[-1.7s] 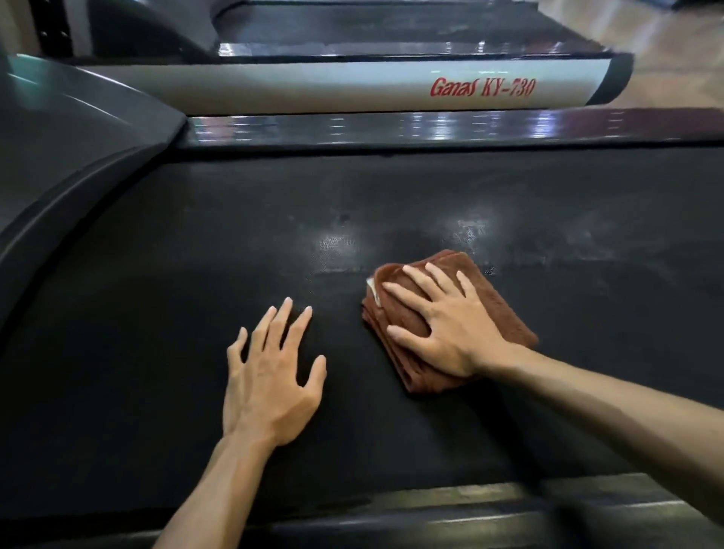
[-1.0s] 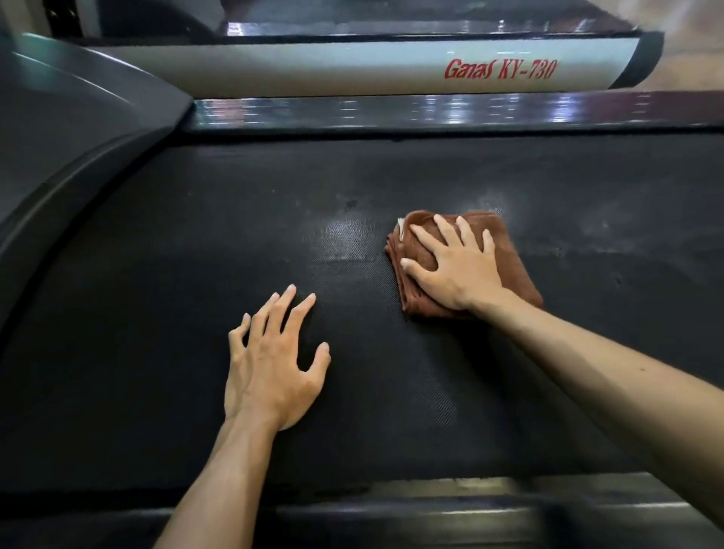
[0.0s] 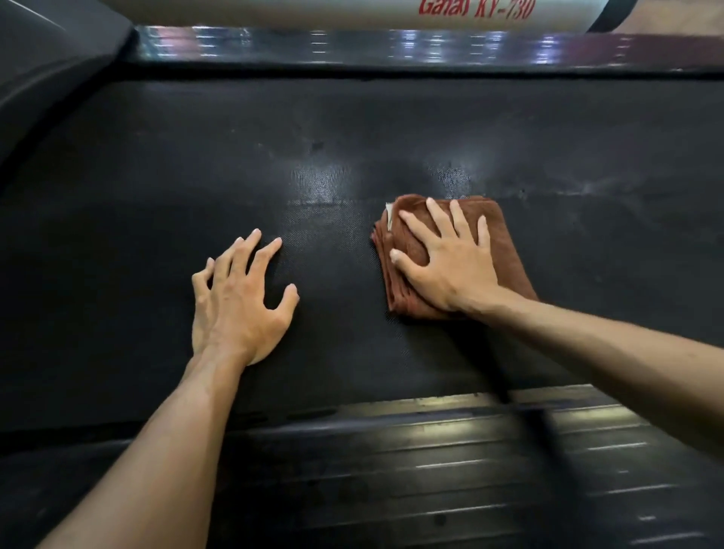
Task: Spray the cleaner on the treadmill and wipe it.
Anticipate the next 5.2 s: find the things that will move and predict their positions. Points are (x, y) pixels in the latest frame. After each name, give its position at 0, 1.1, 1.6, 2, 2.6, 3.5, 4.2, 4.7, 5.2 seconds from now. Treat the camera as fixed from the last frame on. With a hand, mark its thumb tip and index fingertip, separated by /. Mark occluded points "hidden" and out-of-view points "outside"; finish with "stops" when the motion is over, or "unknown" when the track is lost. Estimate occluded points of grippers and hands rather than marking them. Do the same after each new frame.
folded brown cleaning cloth: (450, 257) (443, 188) (436, 186) (436, 215) (413, 199) (348, 160) (329, 209) (335, 173) (275, 151)
left hand: (290, 285)/(273, 241) (291, 285)/(274, 242) (291, 286)/(274, 242) (290, 284)/(274, 240) (291, 285)/(274, 240) (226, 261)/(208, 219) (226, 263)/(210, 225) stops
right hand: (393, 253)/(403, 215) (392, 184)/(406, 156) (384, 181)/(401, 152) (392, 225)/(386, 187) (362, 207)/(366, 170) (294, 160)/(314, 131) (286, 232)/(276, 192) (288, 170)/(321, 141) (236, 161)/(233, 137)

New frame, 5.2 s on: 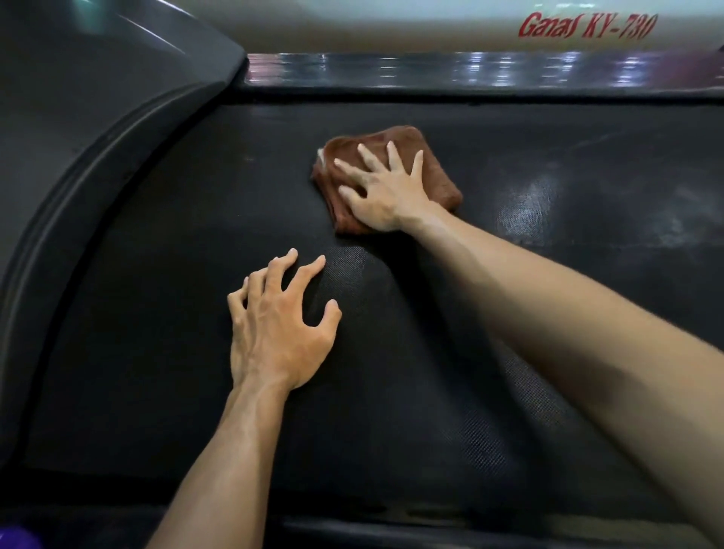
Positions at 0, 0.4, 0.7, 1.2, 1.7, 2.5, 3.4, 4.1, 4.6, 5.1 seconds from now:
folded brown cleaning cloth: (382, 180) (431, 171) (407, 215) (403, 207) (431, 189) (501, 153) (394, 182) (369, 175) stops
left hand: (333, 303)/(318, 258) (334, 303)/(320, 258) (333, 303)/(318, 258) (335, 303)/(319, 257) (332, 303)/(317, 258) (335, 302)/(319, 257) (332, 302)/(319, 257) (334, 301)/(318, 257) (333, 301)/(317, 256) (403, 186)/(382, 153)
right hand: (343, 189)/(340, 164) (390, 168)/(401, 145) (368, 222)/(363, 194) (359, 214)/(357, 186) (390, 197)/(387, 170) (459, 153)/(483, 136) (364, 198)/(360, 170) (333, 178)/(336, 154) (449, 200)/(453, 171) (452, 197)/(453, 170)

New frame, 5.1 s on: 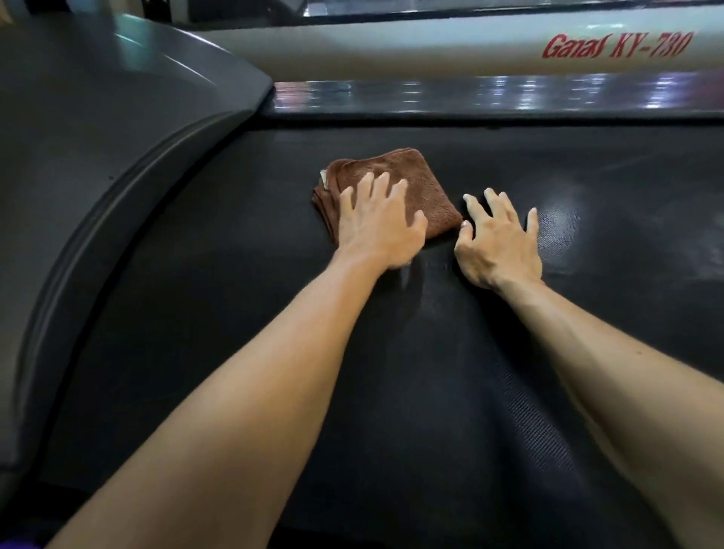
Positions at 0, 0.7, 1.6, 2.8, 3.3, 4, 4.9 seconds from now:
folded brown cleaning cloth: (382, 198) (354, 175) (347, 210) (355, 230) (341, 224) (253, 265) (318, 201)
left hand: (419, 211)/(398, 177) (375, 185)/(364, 162) (386, 214)/(367, 185) (391, 239)/(378, 200) (376, 230)/(362, 196) (294, 256)/(265, 226) (350, 209)/(341, 181)

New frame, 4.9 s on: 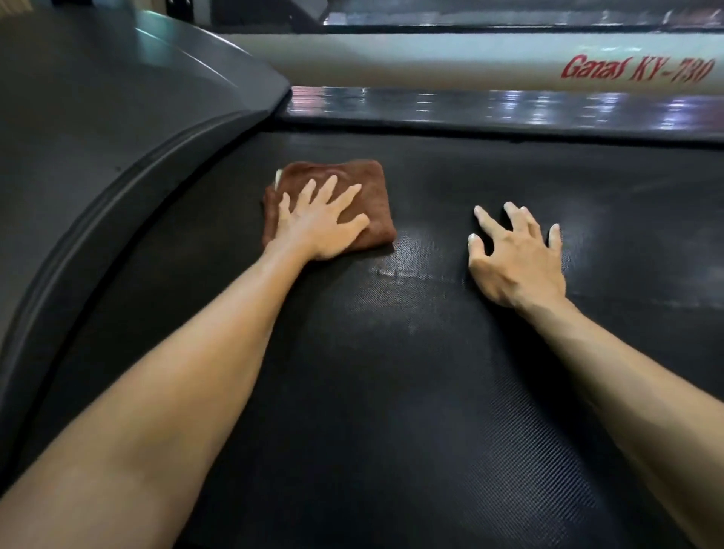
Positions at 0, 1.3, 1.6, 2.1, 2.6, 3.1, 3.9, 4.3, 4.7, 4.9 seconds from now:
folded brown cleaning cloth: (329, 207) (279, 253) (292, 242) (399, 333) (400, 333) (493, 234) outside outside outside outside
left hand: (363, 217)/(354, 187) (323, 265)/(305, 224) (333, 256)/(321, 217) (413, 344)/(397, 278) (296, 356)/(293, 299) (307, 354)/(300, 298) (569, 419)/(532, 341) (658, 328)/(620, 271) outside/(711, 406) outside
right hand: (476, 237)/(481, 209) (477, 236)/(482, 207) (478, 236)/(483, 208) (501, 236)/(500, 210) (352, 322)/(366, 272) (444, 226)/(460, 198) outside outside outside outside

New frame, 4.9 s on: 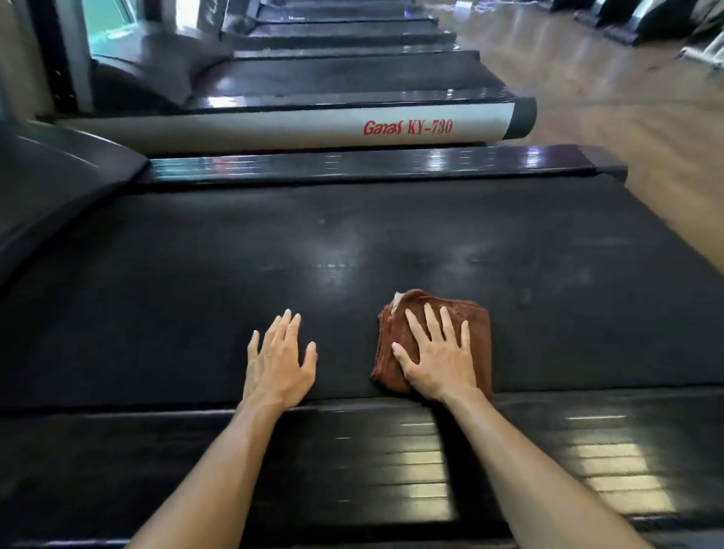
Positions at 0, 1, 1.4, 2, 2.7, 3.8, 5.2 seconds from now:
folded brown cleaning cloth: (436, 344) (385, 347) (369, 323) (374, 348) (422, 307) (425, 301) (410, 337)
left hand: (309, 339)/(292, 310) (285, 337)/(285, 307) stops
right hand: (398, 342)/(410, 310) (346, 352)/(354, 316) (329, 326)/(342, 295) (331, 355)/(341, 318) (379, 304)/(405, 278) (383, 295)/(414, 273) (368, 340)/(390, 305)

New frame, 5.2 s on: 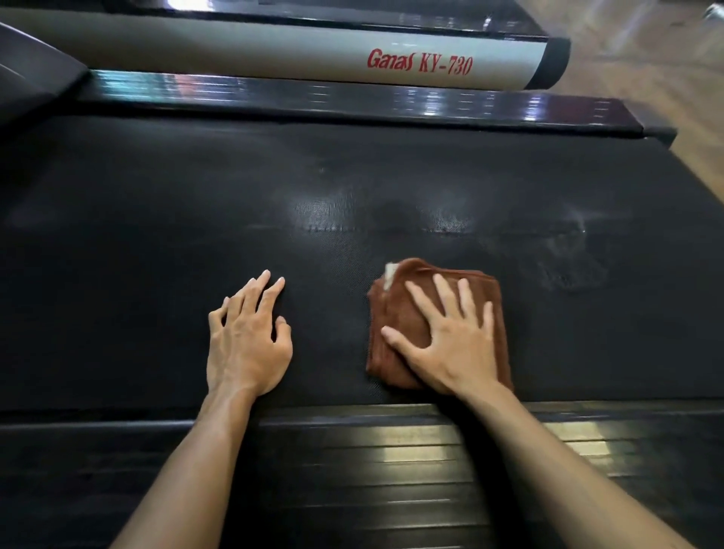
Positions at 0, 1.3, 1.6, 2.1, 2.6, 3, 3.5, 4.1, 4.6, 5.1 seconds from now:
folded brown cleaning cloth: (438, 327) (456, 258) (418, 289) (404, 255) (419, 239) (455, 248) (459, 273) (436, 200) (418, 195) (403, 194)
left hand: (279, 319)/(276, 280) (279, 319)/(277, 279) (279, 319)/(276, 279) (280, 319)/(278, 280) (280, 320)/(278, 282) (281, 320)/(279, 282) (287, 311)/(286, 273) (298, 241)/(280, 205) stops
right hand: (387, 330)/(411, 283) (409, 250)/(439, 223) (373, 297)/(381, 251) (357, 256)/(370, 224) (373, 238)/(386, 210) (409, 238)/(431, 217) (414, 272)/(422, 238) (393, 197)/(409, 176) (376, 194)/(392, 172) (357, 194)/(375, 173)

